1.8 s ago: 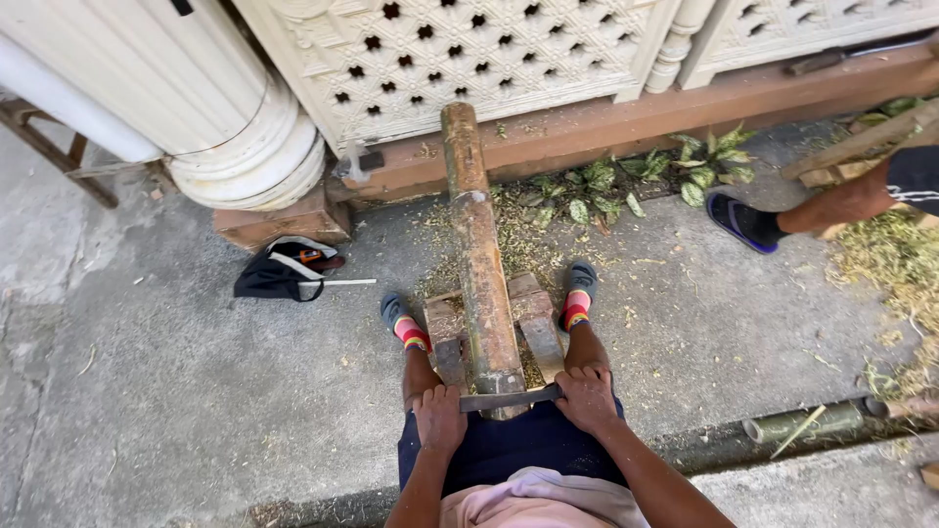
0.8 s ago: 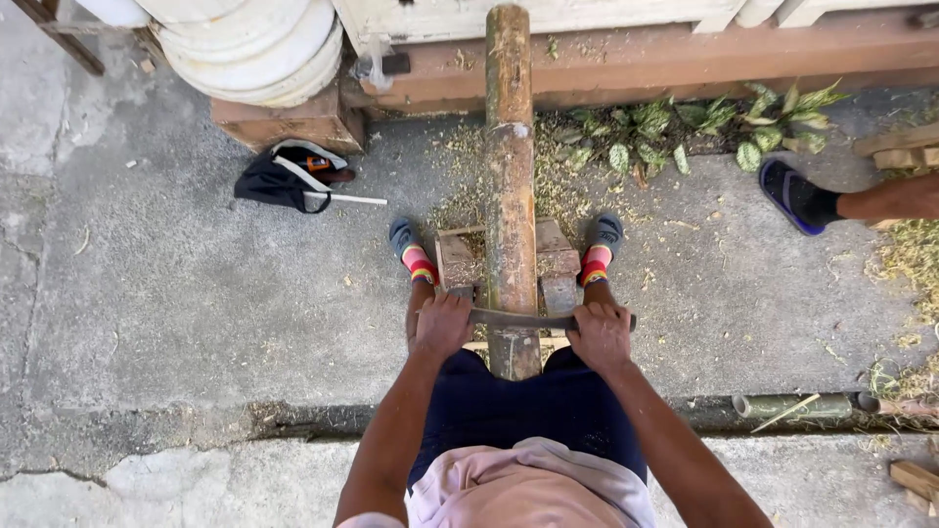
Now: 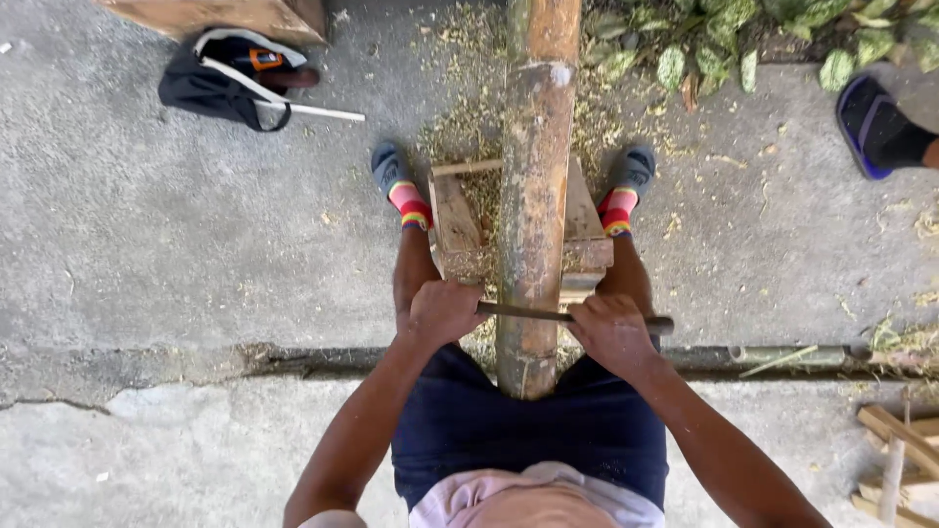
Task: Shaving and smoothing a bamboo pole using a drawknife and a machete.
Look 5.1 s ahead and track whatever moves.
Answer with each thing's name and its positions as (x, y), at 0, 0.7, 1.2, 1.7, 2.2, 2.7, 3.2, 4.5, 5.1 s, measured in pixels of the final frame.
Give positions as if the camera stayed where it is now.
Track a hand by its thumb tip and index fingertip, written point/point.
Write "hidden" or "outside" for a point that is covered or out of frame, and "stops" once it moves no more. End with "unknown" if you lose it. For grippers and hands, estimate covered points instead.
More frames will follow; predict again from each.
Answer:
long dark machete: (546, 315) (566, 234) (562, 167) (553, 237) (556, 186) (550, 192) (554, 168) (546, 171) (546, 209)
left hand: (489, 313)/(474, 301) (488, 241)/(477, 228) (482, 169)/(469, 169) (477, 237)/(462, 231) (476, 188)/(465, 186) (477, 185)/(464, 186) (474, 171)/(465, 173) (518, 176)/(482, 162) (517, 214)/(483, 201)
right hand: (568, 328)/(579, 320) (589, 235)/(599, 221) (614, 143)/(627, 162) (598, 211)/(618, 235) (608, 161)/(620, 185) (600, 171)/(612, 190) (574, 165)/(594, 151) (560, 181)/(596, 190) (562, 220)/(595, 226)

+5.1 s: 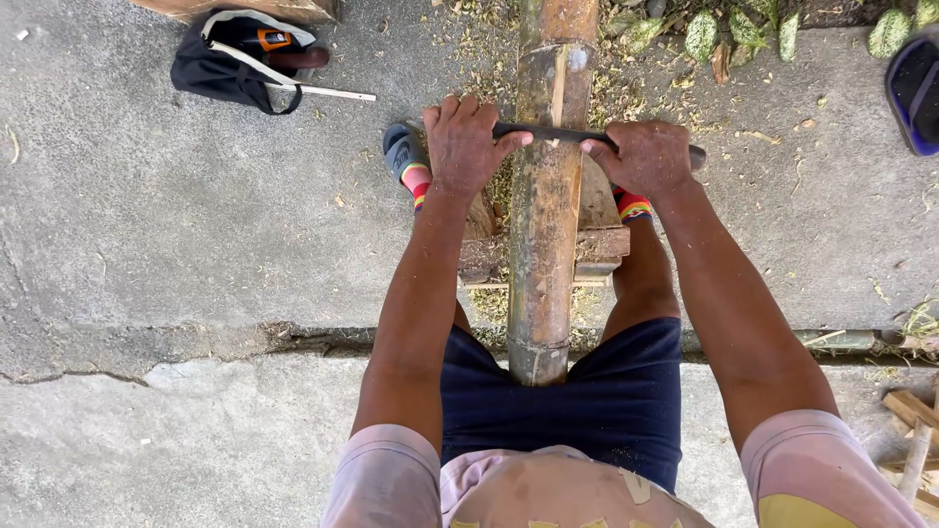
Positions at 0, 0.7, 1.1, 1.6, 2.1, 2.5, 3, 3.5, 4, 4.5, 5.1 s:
long dark machete: (565, 135) (564, 185) (563, 228) (554, 285) (552, 295) (572, 165) (564, 39) (560, 62) (563, 110) (561, 160) (559, 216)
left hand: (532, 141)/(493, 125) (533, 192)/(498, 172) (535, 237)/(500, 218) (531, 290)/(496, 273) (531, 307)/(495, 293) (533, 164)/(506, 151) (524, 42)/(486, 31) (527, 66)/(485, 55) (531, 113)/(492, 102) (529, 165)/(492, 152) (532, 218)/(498, 208)
right hand: (582, 148)/(619, 154) (582, 195)/(619, 205) (582, 238)/(615, 244) (576, 294)/(604, 299) (575, 303)/(601, 303) (588, 167)/(605, 179) (580, 51)/(602, 61) (574, 72)/(596, 85) (570, 117)/(597, 129) (568, 166)/(594, 173) (571, 220)/(595, 224)

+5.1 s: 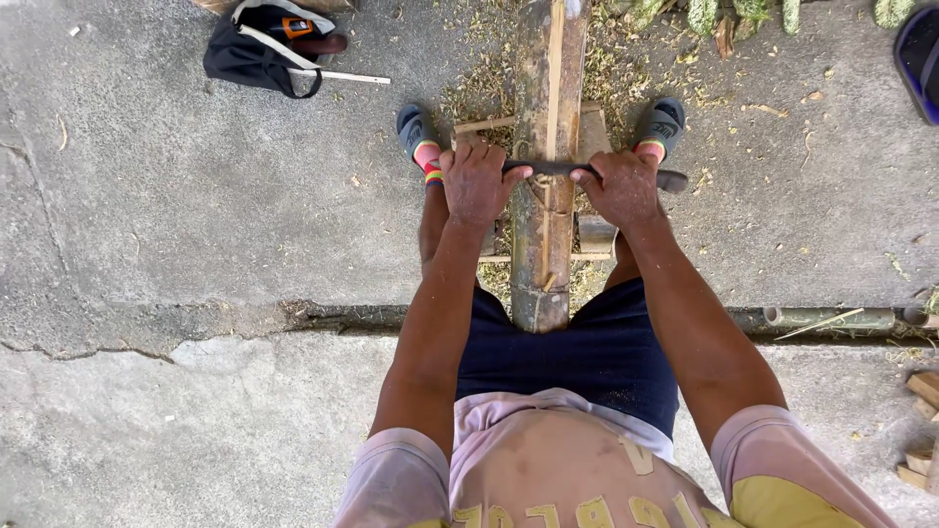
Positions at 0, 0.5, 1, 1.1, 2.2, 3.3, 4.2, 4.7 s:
long dark machete: (559, 169) (561, 217) (558, 271) (561, 269) (571, 48) (566, 242) (576, 93) outside
left hand: (532, 170)/(499, 161) (538, 219)/(504, 208) (535, 273)/(504, 264) (535, 276)/(503, 267) unknown
right hand: (571, 173)/(595, 177) (575, 223)/(596, 225) (574, 273)/(595, 276) (575, 273)/(596, 275) (593, 56)/(614, 63) (576, 243)/(598, 247) (594, 99)/(612, 112) (586, 12)/(610, 24)

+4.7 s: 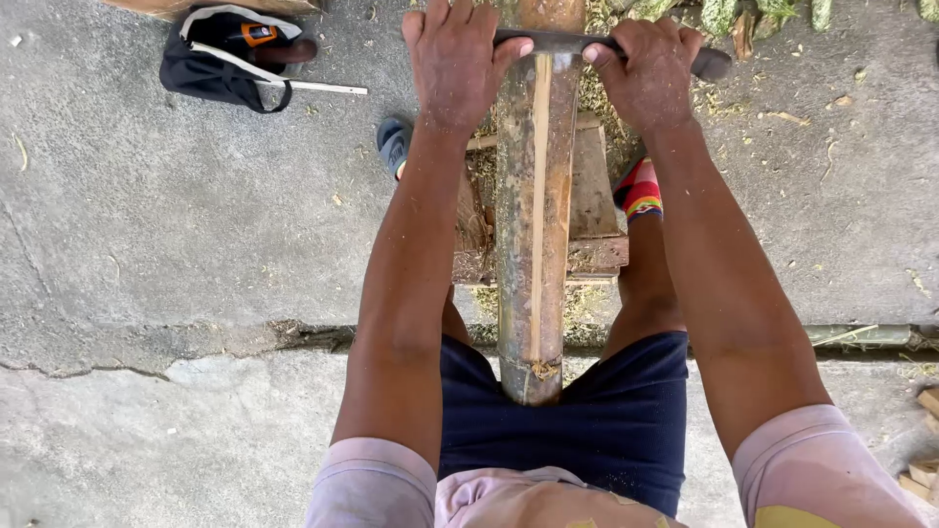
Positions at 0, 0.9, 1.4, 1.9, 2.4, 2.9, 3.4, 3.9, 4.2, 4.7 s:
long dark machete: (568, 43) (556, 199) (553, 289) (558, 382) (573, 91) (570, 104) (568, 197) (563, 301) (563, 357) (583, 242)
left hand: (535, 50)/(492, 32) (529, 205)/(490, 193) (526, 298)/(488, 295) (526, 387)/(493, 388) (540, 91)/(494, 88) (538, 114)/(491, 102) (536, 207)/(491, 192) (533, 310)/(496, 302) (534, 371)/(499, 363) (522, 252)/(490, 252)
right hand: (588, 54)/(614, 65) (575, 200)/(598, 211) (574, 287)/(593, 289) (574, 375)/(596, 375) (595, 93)/(621, 113) (591, 111)/(620, 122) (582, 199)/(610, 206) (578, 301)/(602, 301) (580, 358)/(604, 362) (592, 240)/(626, 255)

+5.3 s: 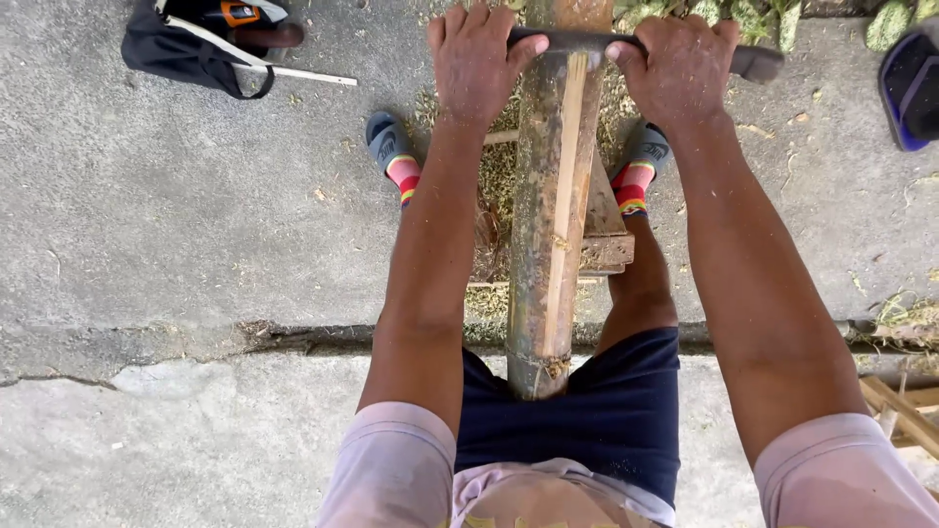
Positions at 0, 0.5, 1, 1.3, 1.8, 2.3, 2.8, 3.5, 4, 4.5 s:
long dark machete: (599, 43) (593, 86) (586, 129) (581, 155) (574, 188) (568, 213) (561, 285) (555, 348) (586, 165) (572, 228)
left hand: (548, 42)/(509, 21) (545, 85)/(505, 71) (539, 135)/(498, 123) (535, 160)/(496, 148) (528, 195)/(492, 181) (524, 221)/(487, 206) (517, 293)/(484, 286) (508, 362)/(478, 357) (546, 170)/(507, 158) (531, 232)/(493, 220)
right hand: (614, 50)/(644, 63) (598, 87)/(633, 103) (594, 134)/(627, 148) (589, 160)/(624, 174) (584, 190)/(614, 195) (579, 215)/(608, 222) (571, 285)/(599, 287) (563, 352)/(591, 358) (607, 167)/(632, 185) (588, 228)/(613, 238)

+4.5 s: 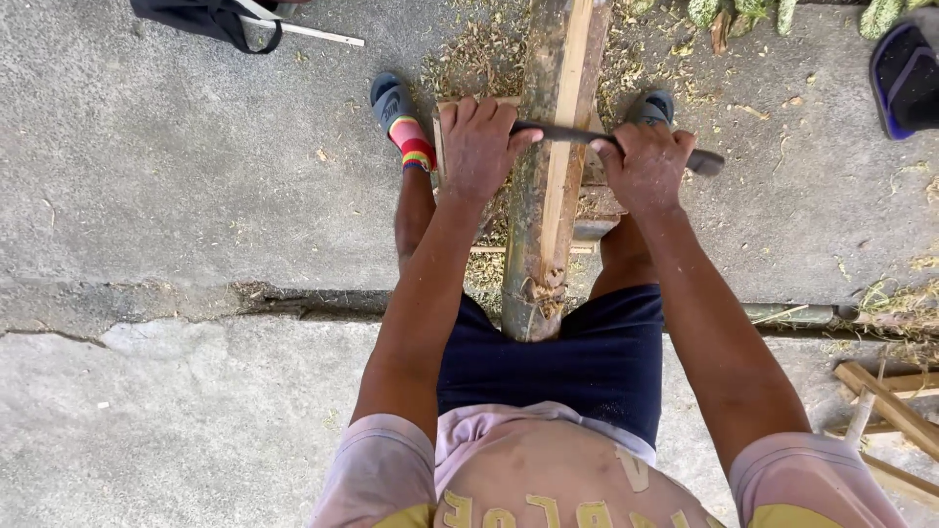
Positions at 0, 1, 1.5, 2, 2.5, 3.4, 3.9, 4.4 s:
long dark machete: (580, 136) (564, 248) (597, 32) (597, 33) (582, 129) (554, 338) (588, 106) (577, 108)
left hand: (542, 133)/(506, 126) (523, 250)/(493, 244) (549, 34)/(514, 13) (545, 38)/(516, 5) (530, 133)/(497, 123) (512, 329)/(485, 324) (538, 109)/(505, 98) (528, 103)/(492, 96)
right hand: (594, 139)/(617, 152) (573, 248)/(598, 259) (625, 43)/(646, 63) (612, 43)/(642, 42) (586, 127)/(623, 147) (565, 333)/(585, 341) (604, 105)/(628, 130) (589, 105)/(618, 124)

